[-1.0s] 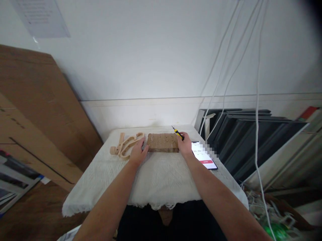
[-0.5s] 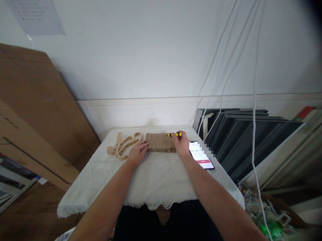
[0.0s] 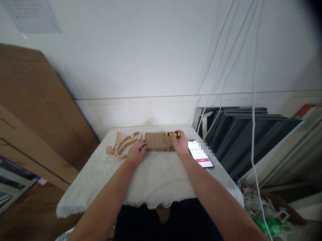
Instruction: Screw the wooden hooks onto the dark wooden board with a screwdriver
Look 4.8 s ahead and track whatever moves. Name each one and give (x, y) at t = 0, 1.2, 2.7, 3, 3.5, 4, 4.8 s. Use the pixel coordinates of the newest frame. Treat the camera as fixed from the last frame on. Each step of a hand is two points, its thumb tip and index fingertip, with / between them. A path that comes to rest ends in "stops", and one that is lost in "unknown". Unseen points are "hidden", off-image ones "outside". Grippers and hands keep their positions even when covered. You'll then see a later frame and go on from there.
light wooden hook: (131, 140) (134, 140) (143, 141) (144, 140) (147, 141) (146, 141) (147, 144)
left hand: (146, 146)/(148, 143) (136, 143)/(140, 142) (141, 149)/(144, 147) (143, 151)/(147, 148) (144, 151)/(148, 148) (146, 153)/(151, 149) (136, 139)/(142, 144)

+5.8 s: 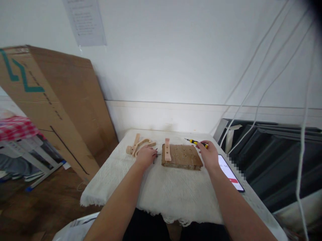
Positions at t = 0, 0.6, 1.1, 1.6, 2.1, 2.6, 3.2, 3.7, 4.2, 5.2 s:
yellow and black screwdriver: (197, 143) (186, 131) (183, 134) (182, 135) (181, 135) (175, 126) (170, 131) (168, 132) (170, 133) (180, 143)
small metal screw: hidden (156, 148) (158, 134) (165, 142) (168, 145) (167, 145) (168, 145) (167, 145) (168, 146) hidden
left hand: (157, 154)/(158, 155) (155, 149)/(157, 149) (157, 135)/(158, 134) (165, 143)/(165, 143) (166, 145)/(168, 145) (167, 145)/(169, 145) (167, 146)/(168, 146) (167, 146)/(168, 146) (167, 145)/(169, 145) (169, 148)/(171, 148)
right hand: (197, 143)/(200, 143) (189, 125)/(192, 128) (186, 129)/(186, 132) (184, 128)/(184, 132) (184, 128)/(183, 132) (175, 121)/(176, 118) (171, 131)/(169, 127) (169, 132)/(166, 130) (170, 129)/(169, 127) (175, 140)/(176, 142)

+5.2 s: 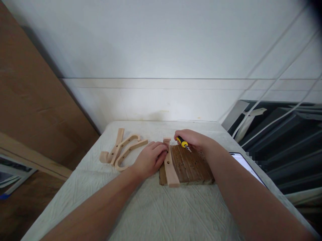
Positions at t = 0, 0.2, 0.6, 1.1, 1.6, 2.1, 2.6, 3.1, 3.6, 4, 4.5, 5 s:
yellow and black screwdriver: (183, 143) (181, 146) (182, 143) (183, 144) (191, 165) (186, 167) (186, 168) (170, 124) (171, 137) stops
right hand: (174, 137)/(176, 141) (175, 135)/(175, 139) (177, 133)/(178, 136) (174, 136)/(177, 139) (172, 157)/(166, 154) (168, 151)/(171, 158) (168, 152)/(170, 157) (164, 123)/(159, 116) (171, 135)/(165, 136) (170, 135)/(164, 135) (169, 137)/(161, 132) (167, 134)/(168, 139)

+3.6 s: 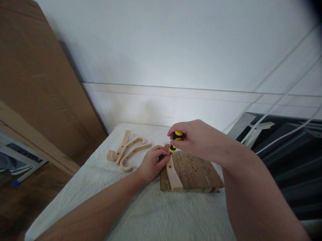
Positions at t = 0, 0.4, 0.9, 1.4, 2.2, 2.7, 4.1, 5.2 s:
right hand: (174, 140)/(169, 140) (174, 140)/(168, 140) (173, 142)/(165, 136) (171, 138)/(172, 144) (174, 132)/(170, 134) (173, 129)/(171, 132) (176, 133)/(175, 134) (176, 131)/(178, 136)

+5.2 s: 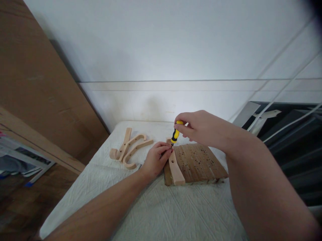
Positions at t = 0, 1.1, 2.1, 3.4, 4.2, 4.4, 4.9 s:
right hand: (177, 126)/(179, 131) (175, 126)/(173, 133) (167, 123)/(175, 131) (169, 123)/(178, 127) (176, 125)/(170, 126) (175, 125)/(174, 129) (170, 125)/(173, 127)

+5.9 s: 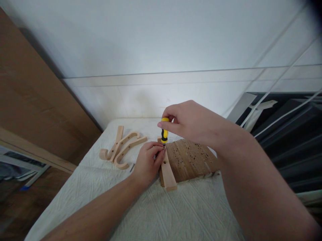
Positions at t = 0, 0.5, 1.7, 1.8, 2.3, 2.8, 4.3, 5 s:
right hand: (160, 124)/(166, 127) (159, 125)/(165, 128) (167, 125)/(167, 127) (167, 125)/(166, 125) (168, 125)/(173, 132) (164, 125)/(168, 131) (160, 123)/(169, 129) (158, 125)/(155, 125)

